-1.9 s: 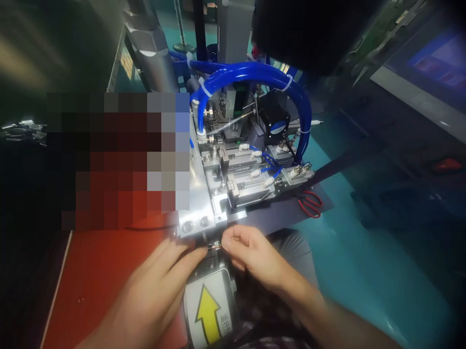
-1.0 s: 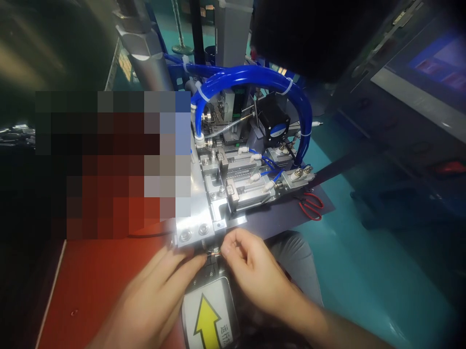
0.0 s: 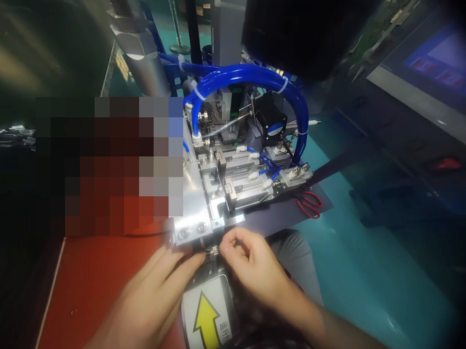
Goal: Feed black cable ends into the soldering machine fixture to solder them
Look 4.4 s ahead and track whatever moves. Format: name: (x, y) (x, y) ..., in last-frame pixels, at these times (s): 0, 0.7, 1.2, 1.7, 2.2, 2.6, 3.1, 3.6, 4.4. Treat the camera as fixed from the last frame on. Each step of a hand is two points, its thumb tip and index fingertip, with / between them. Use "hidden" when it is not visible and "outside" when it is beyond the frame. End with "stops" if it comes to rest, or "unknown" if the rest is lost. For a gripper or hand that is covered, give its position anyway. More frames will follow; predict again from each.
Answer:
right hand: (222, 246)/(224, 256) (223, 244)/(225, 255) (224, 245)/(224, 256) (223, 241)/(227, 253) (214, 251)/(209, 256) (223, 246)/(221, 256) (228, 232)/(227, 248) (223, 244)/(223, 255) (225, 237)/(230, 260)

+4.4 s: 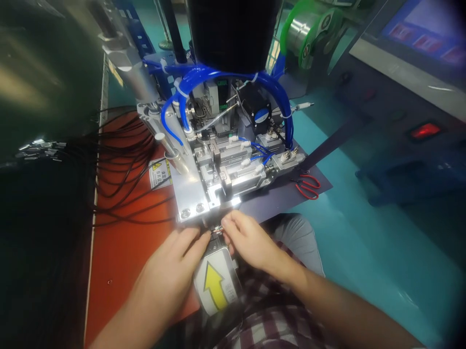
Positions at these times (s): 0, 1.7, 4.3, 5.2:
left hand: (191, 248)/(208, 235) (186, 253)/(205, 235) stops

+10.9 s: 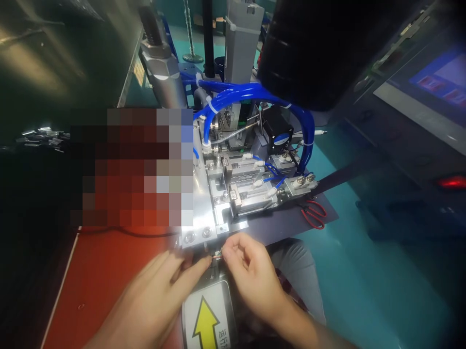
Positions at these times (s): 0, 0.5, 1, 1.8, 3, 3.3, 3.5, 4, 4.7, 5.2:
black cable with stripped end: (214, 256) (214, 256) (214, 255) (213, 256) (201, 252) (177, 262) (174, 264) (173, 253) (169, 223) (134, 250)
left hand: (177, 281)/(206, 258) (179, 280)/(207, 258) (181, 279)/(206, 259) (176, 281)/(206, 262) (165, 289)/(191, 262) (124, 316)/(156, 280) (120, 302)/(161, 275) (113, 290)/(161, 265) (160, 247)/(160, 227) unknown
right hand: (226, 249)/(225, 259) (223, 249)/(226, 260) (222, 246)/(224, 254) (223, 254)/(227, 260) (222, 247)/(230, 260) (222, 251)/(230, 262) (222, 251)/(230, 260) (257, 276)/(256, 292) (245, 324)/(258, 332) unknown

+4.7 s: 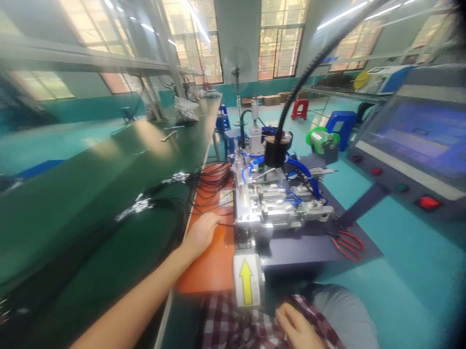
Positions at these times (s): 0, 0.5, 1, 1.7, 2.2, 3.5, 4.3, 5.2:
black cable with stripped end: (226, 224) (208, 235) stops
black cable with stripped end: hidden (165, 268) (207, 283) (256, 249) (260, 245) (254, 249) (253, 256) (255, 252)
left hand: (223, 231)/(224, 221) (156, 267)/(164, 275) (184, 270)/(200, 268) (249, 257)/(253, 259) (257, 254)/(262, 250) (252, 249)/(248, 258) (255, 256)/(250, 261) (255, 252)/(248, 256)

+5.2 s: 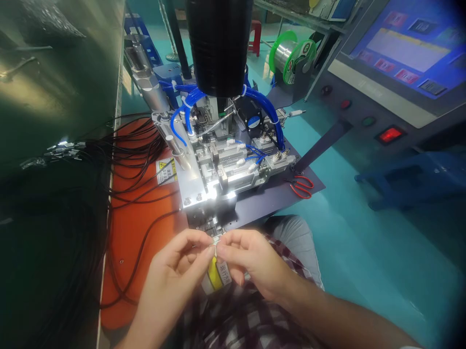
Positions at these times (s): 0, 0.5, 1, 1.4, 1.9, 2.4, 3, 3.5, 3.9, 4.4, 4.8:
left hand: (216, 246)/(209, 250) (213, 237)/(208, 258) (217, 239)/(213, 256) (218, 242)/(212, 262) (213, 241)/(211, 260) (218, 244)/(212, 252) (215, 241)/(211, 251) (215, 242)/(210, 253) (215, 241)/(212, 249) (216, 247)/(216, 251) (216, 245)/(216, 251)
right hand: (209, 250)/(221, 260) (206, 254)/(213, 256) (220, 247)/(221, 250) (219, 238)/(223, 246) (221, 244)/(220, 251) (222, 242)/(222, 248) (222, 242)/(220, 247) (222, 242)/(218, 249) (222, 243)/(220, 253) (226, 245)/(222, 254) (226, 247)/(224, 258)

